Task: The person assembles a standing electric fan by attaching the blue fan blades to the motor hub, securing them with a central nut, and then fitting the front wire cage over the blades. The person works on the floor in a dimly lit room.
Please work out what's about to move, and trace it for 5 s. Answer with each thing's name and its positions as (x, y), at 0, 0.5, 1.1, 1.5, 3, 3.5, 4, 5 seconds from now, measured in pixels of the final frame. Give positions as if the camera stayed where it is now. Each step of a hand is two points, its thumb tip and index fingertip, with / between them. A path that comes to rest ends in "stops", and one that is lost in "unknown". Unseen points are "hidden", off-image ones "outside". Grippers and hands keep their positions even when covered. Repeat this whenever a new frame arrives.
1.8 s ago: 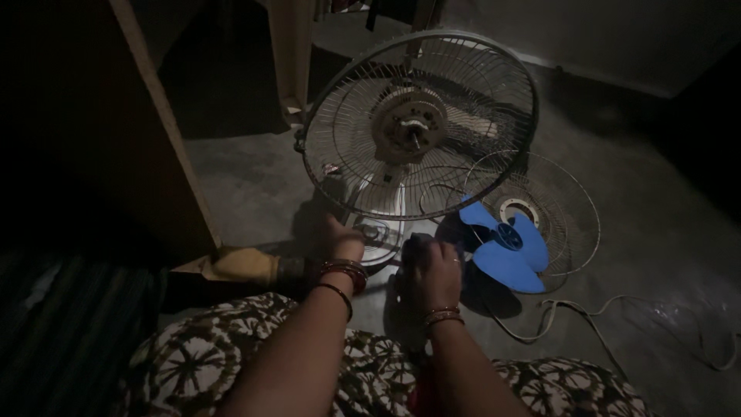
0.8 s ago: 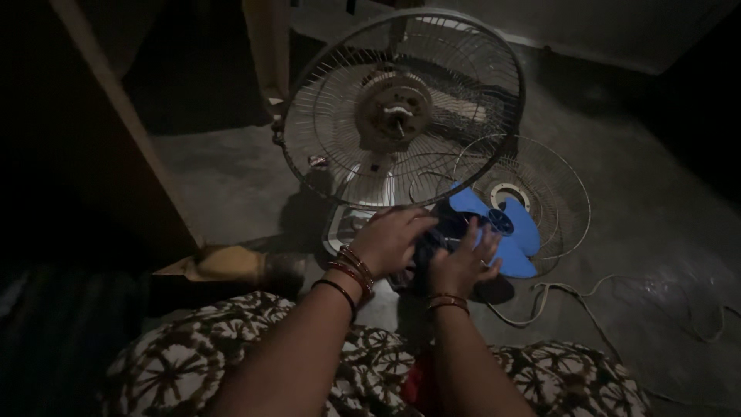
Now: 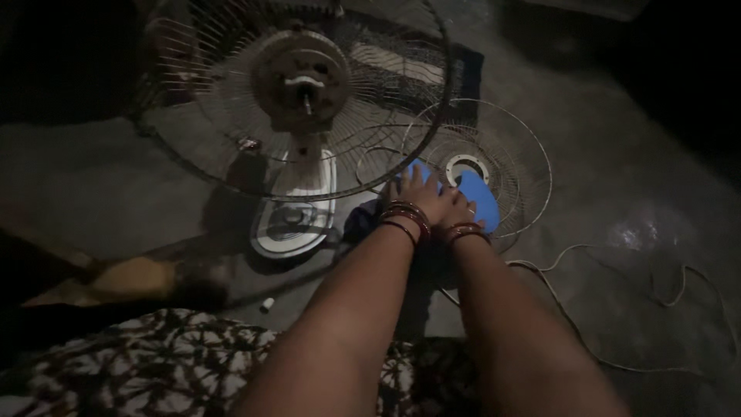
blue three-blade fan propeller: (468, 202) (467, 196) (593, 83) (524, 132) (358, 112) (345, 126) (343, 208) (335, 177)
electric fan body with rear wire cage: (301, 104) (301, 104) (301, 104) (301, 104) (291, 115) (297, 117) (298, 128) (287, 131)
left hand: (457, 189)/(434, 169) (454, 177)/(425, 163) (576, 98)/(570, 1) (379, 78)/(352, 67) outside outside outside/(276, 23) (361, 24)/(278, 37)
right hand: (419, 212)/(445, 186) (429, 200)/(465, 178) (610, 96)/(578, 97) (627, 132)/(595, 135) (303, 138)/(347, 134) (279, 153)/(332, 147) (282, 199)/(309, 176) (289, 190)/(283, 171)

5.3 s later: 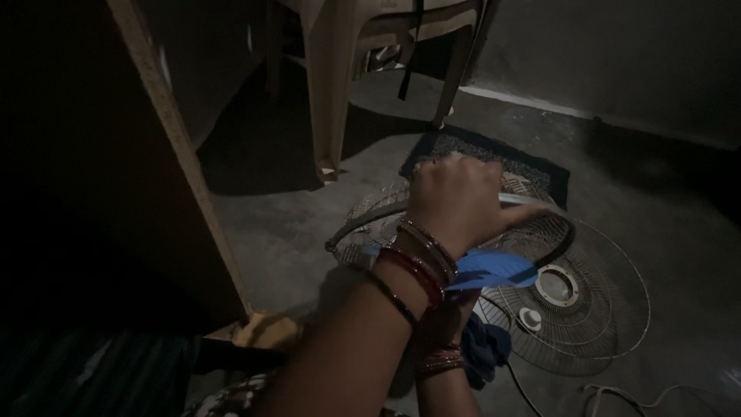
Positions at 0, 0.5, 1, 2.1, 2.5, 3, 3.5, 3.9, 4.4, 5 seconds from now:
blue three-blade fan propeller: (472, 271) (469, 274) (467, 273) (431, 280) (457, 287) (480, 291) (478, 289) (476, 284) (458, 261) (448, 242)
electric fan body with rear wire cage: (457, 241) (454, 249) (454, 251) (448, 240) (449, 251) (466, 261) (467, 258) (460, 259) (448, 248) (445, 247)
left hand: (547, 215)/(471, 196) (539, 233)/(473, 202) (538, 228)/(472, 203) (539, 193)/(466, 187) (545, 212)/(476, 197) (577, 249)/(495, 226) (573, 247)/(491, 228) (561, 244)/(480, 226) (546, 231)/(473, 204) (537, 204)/(472, 190)
right hand: (477, 271)/(438, 249) (448, 280)/(436, 274) (453, 264)/(442, 257) (413, 311)/(454, 288) (425, 299)/(471, 290) (421, 300)/(444, 292) (430, 300)/(446, 290) (436, 298)/(450, 286) (430, 283)/(457, 268) (442, 281)/(469, 266)

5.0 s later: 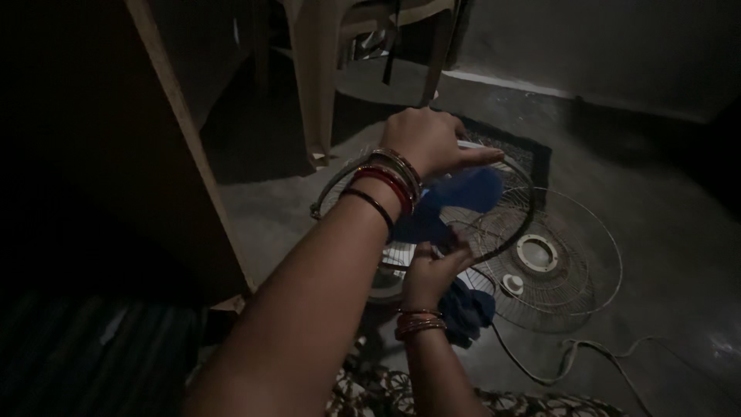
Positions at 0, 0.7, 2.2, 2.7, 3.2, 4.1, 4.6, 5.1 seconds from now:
blue three-blade fan propeller: (433, 211) (428, 196) (417, 180) (417, 180) (417, 180) (451, 161) (462, 151) (453, 157)
electric fan body with rear wire cage: (426, 208) (433, 195) (419, 196) (421, 195) (446, 177) (447, 177) (449, 174) (444, 172)
left hand: (501, 158)/(447, 154) (503, 141)/(441, 147) unknown
right hand: (426, 242)/(451, 229) (431, 197)/(418, 206) (377, 311)/(376, 276) (377, 316)/(376, 275) (416, 244)/(425, 232) (415, 182)/(452, 159) (416, 191)/(436, 162) (421, 173)/(460, 174)

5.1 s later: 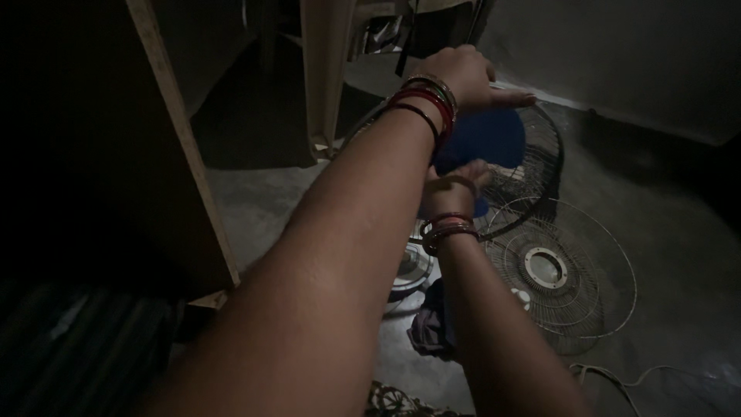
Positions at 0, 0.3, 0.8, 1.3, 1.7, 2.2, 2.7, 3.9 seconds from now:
left hand: (530, 102)/(481, 89) (530, 103)/(477, 97) (536, 100)/(476, 108) (533, 103)/(481, 101) (531, 106)/(477, 101) (526, 97)/(485, 82) unknown
right hand: (424, 161)/(466, 166) (413, 180)/(459, 150) (434, 168)/(468, 186) (424, 169)/(444, 153) (401, 194)/(433, 153) (427, 174)/(474, 161) (407, 196)/(439, 145) (403, 203)/(417, 156)

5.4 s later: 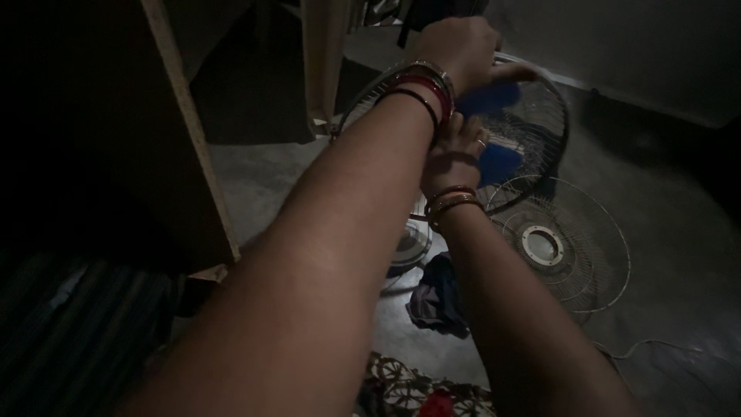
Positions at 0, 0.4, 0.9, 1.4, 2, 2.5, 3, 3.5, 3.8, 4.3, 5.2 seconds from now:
blue three-blade fan propeller: (465, 125) (447, 124) (463, 139) (457, 126) (448, 130) (456, 136) (461, 130) (459, 126) (466, 131) (465, 118) (445, 129)
electric fan body with rear wire cage: (449, 139) (451, 132) (451, 140) (452, 141) (442, 136) (447, 139) (448, 137) (449, 137) (451, 141) (452, 128) (469, 204)
left hand: (537, 77)/(478, 67) (532, 59)/(513, 39) (523, 70)/(503, 48) (521, 72)/(505, 45) (512, 67)/(505, 45) (513, 78)/(505, 44) (488, 94)/(506, 52) (482, 95)/(508, 53) (473, 91)/(509, 44) (470, 86)/(514, 18) (493, 193)/(535, 153)
right hand: (421, 150)/(445, 114) (410, 162)/(438, 128) (405, 171)/(432, 117) (396, 172)/(427, 138) (413, 156)/(450, 138) (419, 151)/(455, 133) (441, 128)/(458, 122) (416, 163)/(447, 121) (411, 167)/(444, 133) (412, 156)/(450, 112) (458, 192)/(500, 147)

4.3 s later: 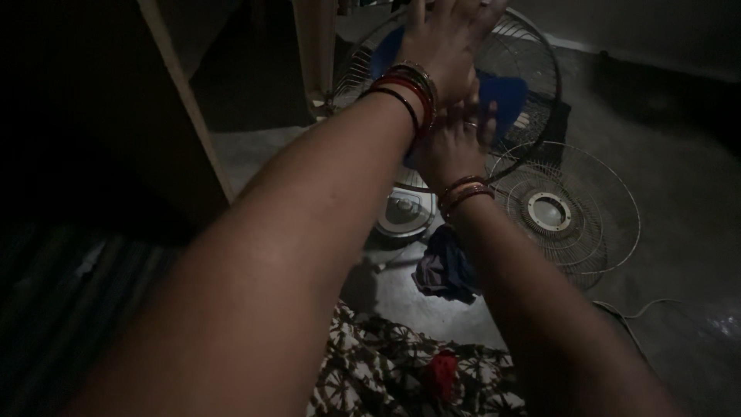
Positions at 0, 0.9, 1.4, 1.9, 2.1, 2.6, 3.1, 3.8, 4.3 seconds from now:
blue three-blade fan propeller: (457, 95) (438, 108) (438, 108) (438, 108) (438, 108) (438, 108) (438, 108) (444, 101) (450, 103)
white plastic blade nut: hidden hidden hidden hidden hidden hidden (463, 155) (444, 124) (452, 130)
left hand: (462, 64)/outside (490, 169)/(530, 125) (525, 233)/(556, 201) (508, 243)/(521, 217) (511, 242)/(521, 215) (520, 224)/(537, 191) (459, 161)/(463, 138) (419, 121)/(398, 104) (430, 124)/(431, 110)
right hand: (407, 136)/(443, 90) (456, 171)/(495, 122) (507, 225)/(531, 185) (509, 241)/(519, 220) (513, 247)/(520, 224) (524, 200)/(534, 196) (455, 154)/(473, 146) (433, 129)/(457, 121) (450, 140)/(466, 130)

